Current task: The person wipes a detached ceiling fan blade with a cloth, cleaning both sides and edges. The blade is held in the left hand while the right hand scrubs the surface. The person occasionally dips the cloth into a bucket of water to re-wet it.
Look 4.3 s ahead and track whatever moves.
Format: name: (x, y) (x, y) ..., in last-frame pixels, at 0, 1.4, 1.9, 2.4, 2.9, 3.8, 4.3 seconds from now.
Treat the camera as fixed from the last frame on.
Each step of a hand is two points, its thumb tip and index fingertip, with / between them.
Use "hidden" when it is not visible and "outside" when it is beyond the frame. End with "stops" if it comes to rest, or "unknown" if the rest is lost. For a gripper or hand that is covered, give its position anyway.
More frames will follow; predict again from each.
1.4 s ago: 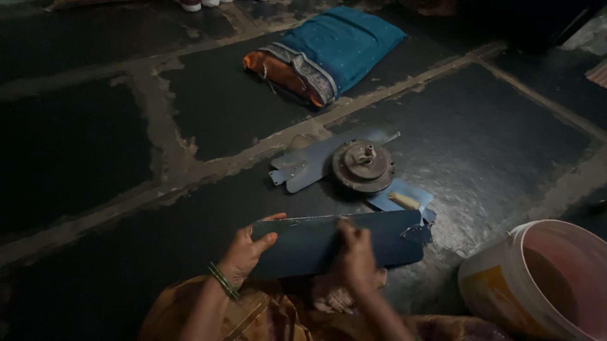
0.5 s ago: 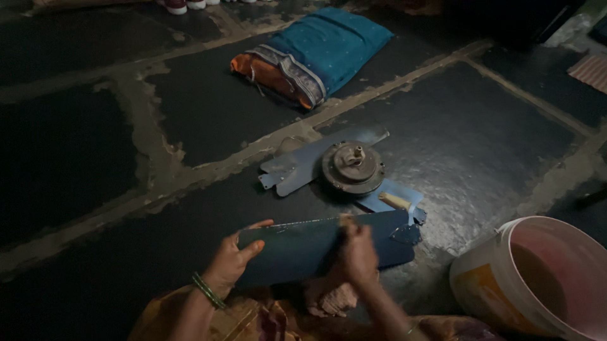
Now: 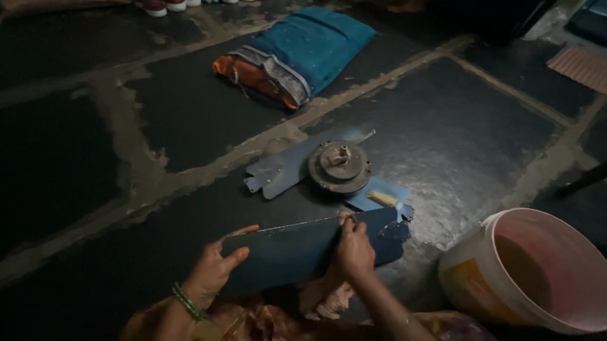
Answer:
dark blue fan blade: (313, 252) (306, 250) (314, 249) (328, 243) (336, 242) (339, 240) (343, 239)
beige cleaning cloth: (328, 290) (343, 289) (336, 288) (336, 283) (329, 284) (348, 277) (351, 280)
left hand: (252, 249)/(256, 232) (247, 247)/(254, 232) (255, 245)/(262, 226) (261, 244)/(268, 224) (278, 238)/(287, 220) (254, 210)/(293, 208) (254, 211)/(297, 209)
right hand: (346, 239)/(350, 219) (376, 228)/(375, 214) (346, 239)/(349, 220) (294, 258)/(291, 229) (345, 249)/(347, 217) (305, 251)/(297, 221) (301, 254)/(297, 216)

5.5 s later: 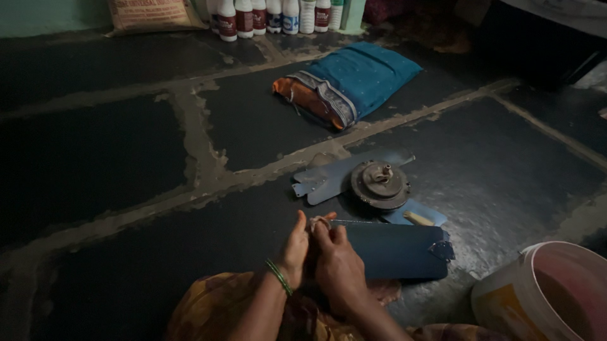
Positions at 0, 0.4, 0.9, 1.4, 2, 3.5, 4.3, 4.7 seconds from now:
dark blue fan blade: (378, 250) (376, 253) (377, 250) (380, 237) (351, 238) (362, 252) (370, 252) (369, 254)
beige cleaning cloth: (379, 291) (376, 293) (376, 291) (364, 289) (381, 287) (353, 298) (375, 294) (375, 297)
left hand: (297, 209)/(336, 217) (290, 216)/(330, 221) (313, 217)/(330, 218) (292, 201)/(312, 203) (273, 200)/(290, 205) (297, 215)/(317, 217) (298, 224)/(324, 221) (294, 223)/(325, 220)
right hand: (326, 252)/(317, 223) (316, 276)/(306, 245) (326, 298)/(314, 271) (394, 278)/(393, 258) (423, 257)/(419, 248) (358, 254)/(357, 224) (327, 261)/(320, 231) (322, 267)/(311, 235)

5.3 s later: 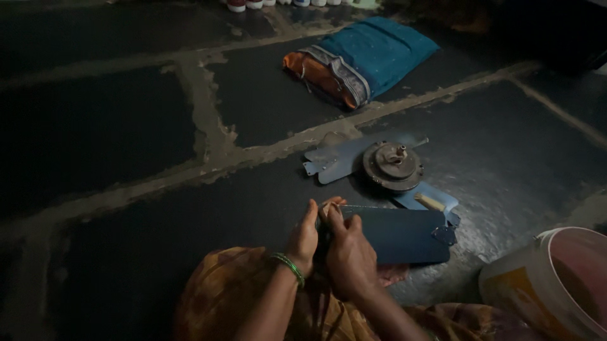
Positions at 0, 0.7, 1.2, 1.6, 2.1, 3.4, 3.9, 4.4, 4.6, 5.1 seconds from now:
beige cleaning cloth: (387, 275) (382, 276) (384, 277) (360, 283) (371, 272) (359, 248) (360, 262) (336, 261) (348, 268) (365, 270)
left hand: (308, 202)/(339, 206) (302, 199)/(340, 202) (307, 199)/(340, 201) (321, 204)/(336, 201) (321, 186)/(329, 199) (303, 194)/(326, 189) (305, 194)/(328, 187) (305, 189)/(332, 179) (304, 194)/(332, 184) (313, 188)/(335, 186)
right hand: (332, 243)/(329, 212) (326, 242)/(321, 213) (326, 257)/(322, 214) (370, 255)/(375, 224) (389, 247)/(379, 220) (329, 236)/(320, 213) (357, 232)/(358, 229) (328, 243)/(325, 236) (350, 220)/(345, 214) (396, 238)/(389, 232)

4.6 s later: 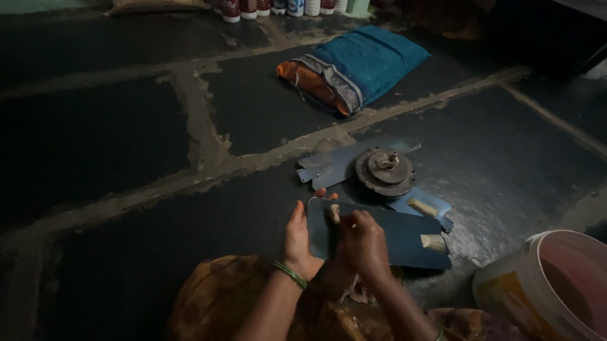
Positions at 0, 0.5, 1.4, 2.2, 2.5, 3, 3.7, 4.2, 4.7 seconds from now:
beige cleaning cloth: (341, 275) (359, 277) (357, 280) (359, 272) (342, 287) stops
left hand: (297, 201)/(324, 190) (306, 195)/(327, 193) (308, 202)/(334, 195) (301, 201)/(325, 186) (307, 205)/(333, 192) (306, 210)/(330, 200) (291, 203)/(328, 191) (299, 209)/(323, 209) (292, 199)/(331, 192)
right hand: (343, 226)/(338, 220) (389, 244)/(382, 238) (369, 216)/(370, 206) (324, 226)/(317, 213) (333, 221)/(329, 211) (326, 219)/(323, 210) (316, 226)/(308, 218) (328, 214)/(325, 205) (323, 217)/(321, 207)

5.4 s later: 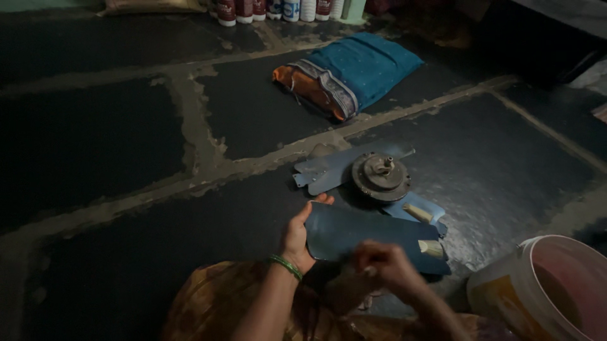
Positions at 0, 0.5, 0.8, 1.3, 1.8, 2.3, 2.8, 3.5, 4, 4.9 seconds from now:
dark blue fan blade: (377, 239) (373, 241) (369, 244) (369, 246) (371, 250) (375, 247) (375, 242) (378, 245) stops
beige cleaning cloth: (353, 285) (456, 243) (472, 186) (378, 241) (366, 248) (404, 246) (375, 243) (374, 244) (374, 243) (369, 248)
left hand: (308, 201)/(326, 195) (296, 206)/(315, 202) (293, 212)/(314, 209) (295, 213)/(316, 210) (286, 221)/(309, 212) (294, 216)/(318, 208) (296, 212)/(320, 205) (290, 214)/(325, 203) (294, 208)/(328, 198) (288, 214)/(325, 206)
right hand: (368, 268)/(362, 269) outside/(585, 130) outside (423, 216)/(413, 217) (318, 252)/(320, 233) (370, 241)/(368, 229) (327, 248)/(327, 235) (325, 243)/(323, 235) (325, 228)/(320, 214) (316, 239)/(306, 225)

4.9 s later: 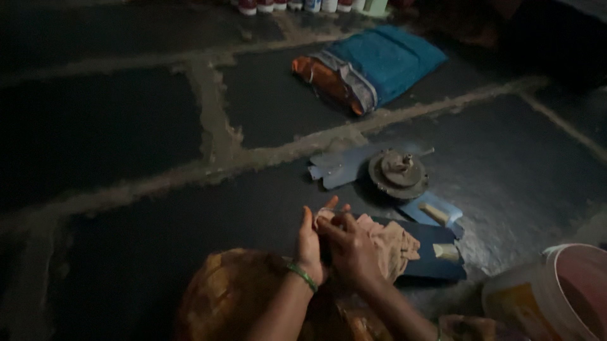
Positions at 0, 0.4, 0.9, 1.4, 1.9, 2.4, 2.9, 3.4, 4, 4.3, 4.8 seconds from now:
dark blue fan blade: (392, 245) (392, 244) (393, 245) (393, 244) (393, 249) (395, 249) (396, 248) (391, 246) (385, 243) (372, 242) (372, 250)
beige cleaning cloth: (382, 245) (382, 246) (385, 253) (386, 252) (396, 257) (402, 260) (425, 261) (406, 261) (399, 267) (413, 263) (398, 242)
left hand: (303, 206)/(339, 200) (304, 201)/(341, 193) (321, 201)/(340, 196) (318, 201)/(342, 197) (313, 208)/(337, 202) (317, 213)/(338, 212) (319, 214)/(339, 212) (311, 216)/(331, 215) (301, 208)/(314, 216) (300, 212)/(291, 214) (304, 248)/(297, 223)
right hand: (329, 233)/(319, 218) (332, 241)/(321, 226) (343, 266)/(330, 251) (339, 259)/(330, 241) (355, 268)/(349, 244) (364, 240)/(359, 226) (392, 246)/(394, 235) (372, 236)/(366, 228) (378, 233)/(376, 231) (436, 228)/(435, 226) (427, 201)/(422, 201)

